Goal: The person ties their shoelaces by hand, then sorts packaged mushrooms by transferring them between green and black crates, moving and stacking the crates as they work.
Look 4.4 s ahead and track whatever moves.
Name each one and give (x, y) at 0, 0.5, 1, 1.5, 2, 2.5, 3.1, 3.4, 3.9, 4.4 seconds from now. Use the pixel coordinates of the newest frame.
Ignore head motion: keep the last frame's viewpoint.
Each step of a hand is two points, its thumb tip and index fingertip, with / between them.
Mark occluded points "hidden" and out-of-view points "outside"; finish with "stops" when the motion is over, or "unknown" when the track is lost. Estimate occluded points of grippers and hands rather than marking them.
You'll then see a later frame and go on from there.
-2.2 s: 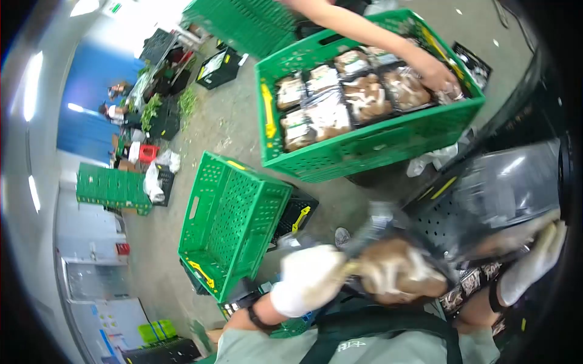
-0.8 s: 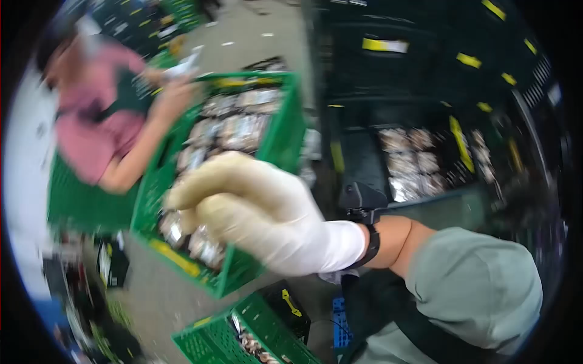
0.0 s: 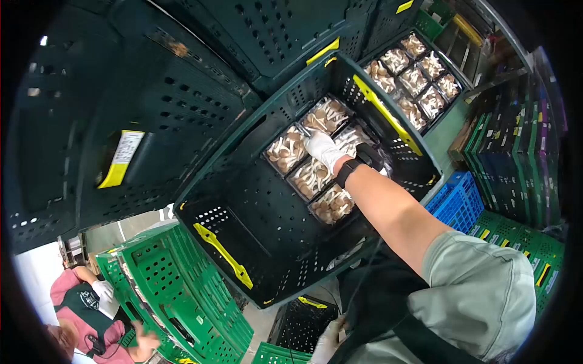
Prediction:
pair of wrapped mushroom packs: (298, 164) (291, 174) (436, 125) (401, 121) outside outside hidden hidden hidden hidden
pair of wrapped mushroom packs: (337, 129) (337, 129) (332, 126) (279, 215) outside outside hidden hidden hidden hidden
pair of wrapped mushroom packs: (346, 196) (346, 196) (346, 196) (346, 196) (346, 196) (346, 196) (346, 196) (346, 196) (355, 204) (352, 211)
left hand: (331, 324)/(327, 314) (309, 213)/(313, 213) (323, 130)/(320, 140) (248, 232)/(251, 224) outside outside outside outside outside (400, 351)/(399, 351)
right hand: (304, 138)/(311, 138) (295, 153)/(300, 151) (465, 98)/(466, 88) (462, 89)/(458, 62) outside outside outside (341, 204)/(328, 188) (343, 195)/(342, 190) (340, 208)/(339, 204)

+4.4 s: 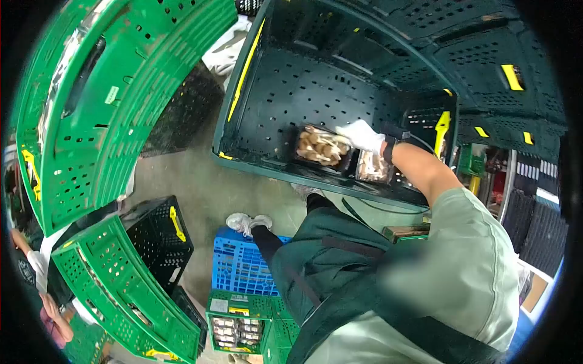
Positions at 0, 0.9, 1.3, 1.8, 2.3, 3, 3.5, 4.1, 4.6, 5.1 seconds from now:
green crate of labelled mushroom packs: (100, 96) (100, 96) (100, 96) (100, 96) (108, 68) (98, 85) (87, 273) outside outside outside
pair of wrapped mushroom packs: (344, 155) (167, 269) (146, 362) (144, 352) (127, 348) stops
left hand: (236, 351)/(231, 349) (263, 354)/(258, 351) outside outside (42, 289)/(36, 276) unknown
right hand: (342, 139)/(342, 136) (138, 290)/(144, 244) (129, 360)/(135, 362) (135, 348)/(133, 341) unknown

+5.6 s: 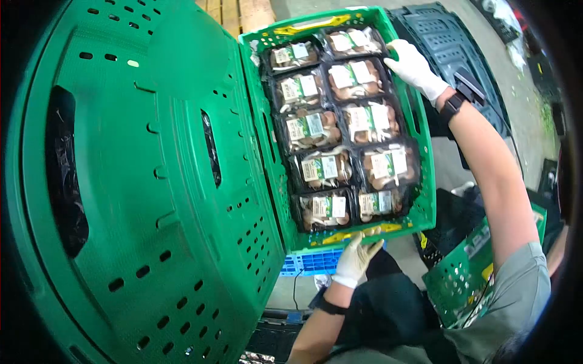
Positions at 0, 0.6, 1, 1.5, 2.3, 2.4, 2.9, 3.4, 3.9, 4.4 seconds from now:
green crate of labelled mushroom packs: (339, 132) (367, 179) (370, 162) hidden hidden hidden hidden hidden hidden hidden
left hand: (357, 232)/(366, 233) (354, 222)/(359, 225) (352, 212)/(359, 212) (418, 343)/(415, 340) (448, 363)/(450, 362) (452, 360)/(457, 358) outside (446, 358)/(449, 355) (467, 360)/(471, 356) (473, 350)/(475, 350)
right hand: (382, 56)/(387, 47) outside/(502, 341) outside outside (455, 361)/(457, 359) outside/(467, 363) outside outside outside unknown

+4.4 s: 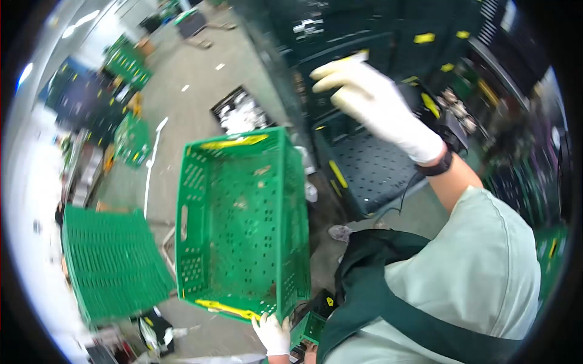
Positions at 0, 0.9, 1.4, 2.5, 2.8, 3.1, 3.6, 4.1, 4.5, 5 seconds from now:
black folding crate: (378, 155) (378, 155) (388, 148) (395, 137) (401, 134) (427, 121) stops
black crate of mushroom packs: hidden outside outside outside outside outside (330, 0) (367, 11) (363, 32) (388, 114)
left hand: (290, 321)/(279, 314) (328, 273)/(301, 267) (353, 170)/(337, 175) (410, 173)/(404, 157) (381, 145)/(373, 130) (377, 7)/outside outside (488, 79)/(466, 68) (451, 129)/(438, 125) (422, 250)/(418, 252)
right hand: (343, 103)/(331, 92) (504, 50)/(502, 48) (442, 114)/(446, 115) (422, 115)/(425, 116) (445, 70)/(443, 66) outside outside (486, 70)/(487, 65) (455, 5)/outside outside

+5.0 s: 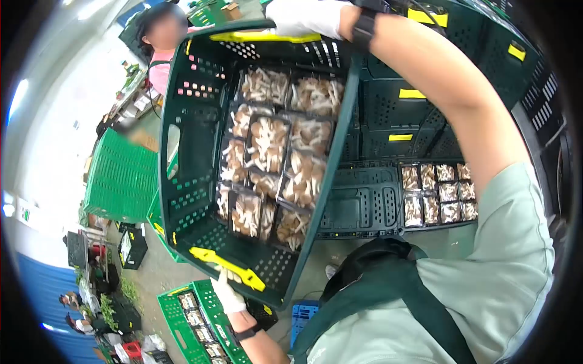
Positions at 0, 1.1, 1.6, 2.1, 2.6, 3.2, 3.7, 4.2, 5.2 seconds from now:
black crate of mushroom packs: (260, 164) (341, 198) (333, 207) stops
pair of wrapped mushroom packs: (281, 159) (281, 159) (340, 197) (338, 193) (337, 152) (241, 126) (178, 172) (194, 175) hidden
pair of wrapped mushroom packs: hidden (293, 193) (293, 193) (297, 191) (295, 197) (294, 184) (158, 214) (209, 226) hidden
left hand: (224, 268)/(221, 267) (260, 193)/(256, 190) (321, 228)/(317, 226) (304, 185)/(299, 181) (293, 188)/(279, 190) (282, 177)/(278, 180) (148, 204)/(145, 207) (186, 209)/(184, 209) (179, 216)/(181, 220)
right hand: (285, 28)/(288, 22) (412, 203)/(417, 196) (349, 209)/(361, 207) (353, 208)/(357, 214) (388, 195)/(391, 197) (362, 160)/(365, 158) (170, 156)/(169, 153) (203, 170)/(198, 165) (359, 209)/(363, 209)

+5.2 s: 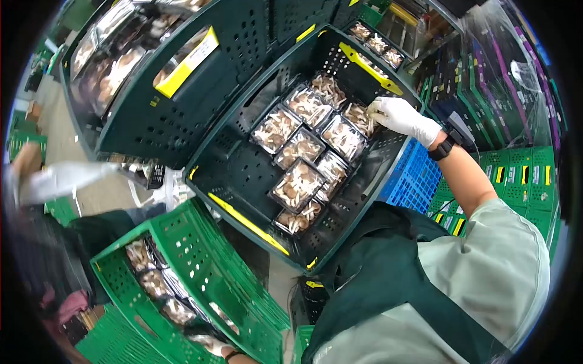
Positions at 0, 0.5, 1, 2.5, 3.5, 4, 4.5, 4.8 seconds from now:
pair of wrapped mushroom packs: (326, 121) (326, 121) (294, 120) (415, 52) outside outside hidden hidden
pair of wrapped mushroom packs: (344, 105) (344, 105) hidden (367, 116) outside (373, 342) hidden hidden
left hand: (199, 334)/(203, 331) (194, 330)/(200, 326) (224, 351)/(218, 349) (356, 112)/(353, 110) outside (377, 357)/(378, 354) outside (278, 206)/(269, 204)
right hand: (373, 117)/(371, 114) (356, 120)/(355, 117) (312, 94)/(301, 86) (434, 33)/(432, 31) outside outside (316, 137)/(315, 138) (291, 122)/(300, 119)

